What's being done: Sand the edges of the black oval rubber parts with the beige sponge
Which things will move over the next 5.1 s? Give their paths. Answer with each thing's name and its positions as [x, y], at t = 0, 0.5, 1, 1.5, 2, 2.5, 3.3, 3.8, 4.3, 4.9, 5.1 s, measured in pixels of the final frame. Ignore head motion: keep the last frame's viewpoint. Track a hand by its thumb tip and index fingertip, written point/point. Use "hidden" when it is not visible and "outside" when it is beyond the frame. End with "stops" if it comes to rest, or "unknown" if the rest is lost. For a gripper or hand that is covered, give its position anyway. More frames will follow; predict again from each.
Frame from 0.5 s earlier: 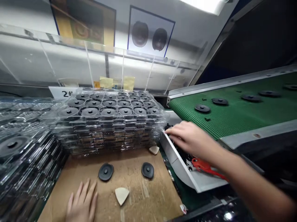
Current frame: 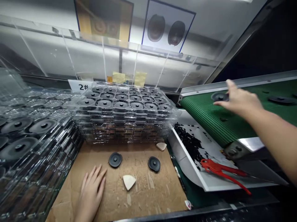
beige triangular sponge: [129, 181] [129, 181] [129, 179] [111, 197] [111, 200] [108, 204] [121, 185] [142, 206] [115, 195] [124, 213] [119, 209]
black oval rubber part: [180, 155] [136, 208] [101, 189] [102, 186] [104, 186] [106, 187] [107, 187] [109, 184] [114, 194] [122, 195] [125, 192]

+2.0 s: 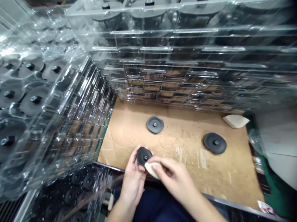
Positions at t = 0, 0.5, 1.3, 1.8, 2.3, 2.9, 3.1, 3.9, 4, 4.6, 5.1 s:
beige triangular sponge: [152, 169] [149, 174] [163, 157] [188, 183] [159, 179] [176, 220] [169, 221] [198, 191] [203, 167] [182, 162] [180, 165]
black oval rubber part: [145, 157] [147, 159] [149, 162] [155, 166] [166, 188] [192, 218] outside hidden hidden hidden hidden
left hand: [144, 163]/[139, 147] [146, 164]/[139, 148] [145, 164]/[140, 147] [146, 169]/[145, 147] [160, 184]/[154, 159] [179, 220]/[164, 170] outside/[172, 176] unknown
right hand: [155, 162]/[148, 162] [157, 161]/[149, 160] [162, 157]/[155, 155] [194, 179]/[187, 175] [170, 192]/[156, 189] outside outside outside [230, 184]/[212, 170] [188, 173]/[182, 158] [187, 173]/[179, 162]

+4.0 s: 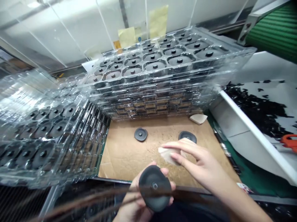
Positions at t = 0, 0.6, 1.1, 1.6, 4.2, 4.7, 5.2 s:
beige triangular sponge: [168, 154] [171, 164] [169, 167] [166, 165] [170, 160] stops
black oval rubber part: [155, 187] [149, 178] [147, 182] [148, 180] hidden hidden hidden
black oval rubber part: hidden hidden hidden hidden hidden [289, 104] [159, 189]
left hand: [145, 196]/[154, 165] [136, 180]/[147, 159] [136, 191]/[146, 161] [132, 170]/[150, 158] unknown
right hand: [170, 154]/[160, 149] [169, 168]/[166, 158] [168, 167]/[163, 161] [168, 161]/[163, 157] unknown

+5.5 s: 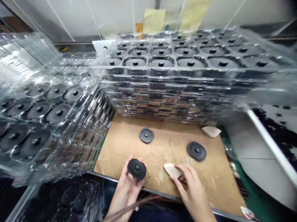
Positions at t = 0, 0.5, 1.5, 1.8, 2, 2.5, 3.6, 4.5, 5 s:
beige triangular sponge: [172, 171] [145, 169] [151, 164] [153, 157] [143, 167] [151, 158] [155, 200] [159, 202] [177, 175]
black oval rubber part: [137, 168] [139, 164] [140, 164] [140, 164] [139, 165] [141, 165] [152, 182] [168, 213] [172, 201]
left hand: [128, 171]/[132, 158] [137, 166]/[134, 155] [138, 167]/[135, 156] [137, 167]/[134, 156] [138, 168]/[135, 155] [138, 169]/[134, 155] [159, 189]/[152, 166] [168, 212]/[171, 199] [162, 211]/[168, 177]
right hand: [174, 176]/[172, 167] [149, 164]/[144, 164] [151, 167]/[145, 166] [152, 156]/[147, 156] [147, 163]/[140, 160] [151, 158]/[145, 157] [160, 191]/[148, 183] [179, 203]/[158, 204] [180, 172]/[172, 167]

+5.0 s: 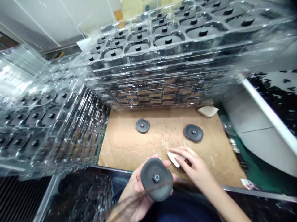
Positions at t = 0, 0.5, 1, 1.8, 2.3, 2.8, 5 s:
beige triangular sponge: [174, 158] [173, 159] [174, 158] [177, 164] [178, 161] [147, 177] [155, 172]
black oval rubber part: [157, 179] [157, 180] [156, 180] [151, 162] [155, 167] [154, 168] [161, 186]
left hand: [144, 187]/[156, 159] [143, 187]/[156, 158] [141, 187]/[156, 156] [142, 162]/[148, 149] [150, 173]/[151, 152] [157, 179]/[153, 158] [160, 182]/[162, 171]
right hand: [176, 155]/[169, 152] [174, 158]/[168, 153] [174, 159]/[168, 153] [175, 161]/[170, 155] [176, 161]/[170, 154] [160, 178]/[145, 171] [172, 183]/[153, 182]

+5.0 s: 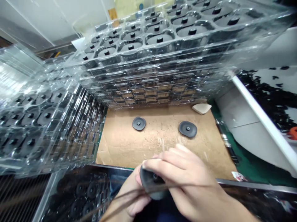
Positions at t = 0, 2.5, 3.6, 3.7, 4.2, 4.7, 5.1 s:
beige triangular sponge: [148, 165] [126, 185] [144, 188] [142, 176] [138, 173] [162, 150] [174, 151]
black oval rubber part: [155, 179] [148, 199] [143, 168] [143, 168] [147, 186] [148, 181] [148, 179]
left hand: [153, 175]/[156, 165] [152, 179]/[156, 172] [145, 174]/[147, 153] [146, 174]/[148, 155] [146, 187]/[149, 156] [148, 185]/[152, 160] [143, 184]/[150, 158]
right hand: [163, 175]/[145, 175] [153, 183]/[137, 184] [143, 184]/[129, 187] [143, 176]/[129, 174] [164, 178]/[143, 174] [166, 153]/[155, 151] [172, 154]/[166, 148]

